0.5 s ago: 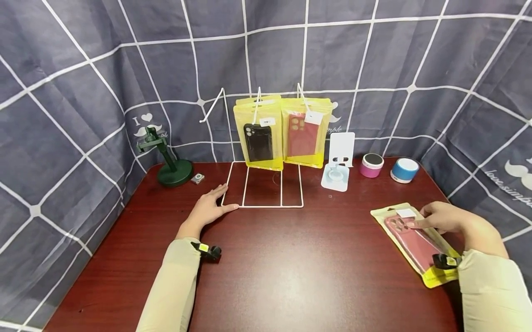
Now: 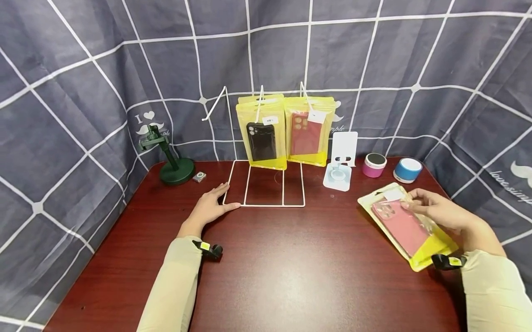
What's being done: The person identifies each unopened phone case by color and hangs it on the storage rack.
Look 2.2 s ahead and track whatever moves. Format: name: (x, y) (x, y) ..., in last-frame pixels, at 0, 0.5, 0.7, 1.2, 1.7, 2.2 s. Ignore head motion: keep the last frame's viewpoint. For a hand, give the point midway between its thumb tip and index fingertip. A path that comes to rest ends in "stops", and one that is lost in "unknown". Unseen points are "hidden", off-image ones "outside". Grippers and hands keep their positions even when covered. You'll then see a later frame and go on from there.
red phone case in yellow packaging: (405, 227) (392, 184) (389, 175) (348, 153) (326, 151) (318, 145)
right hand: (407, 205) (403, 177) (401, 166) (361, 145) (335, 141) (327, 138)

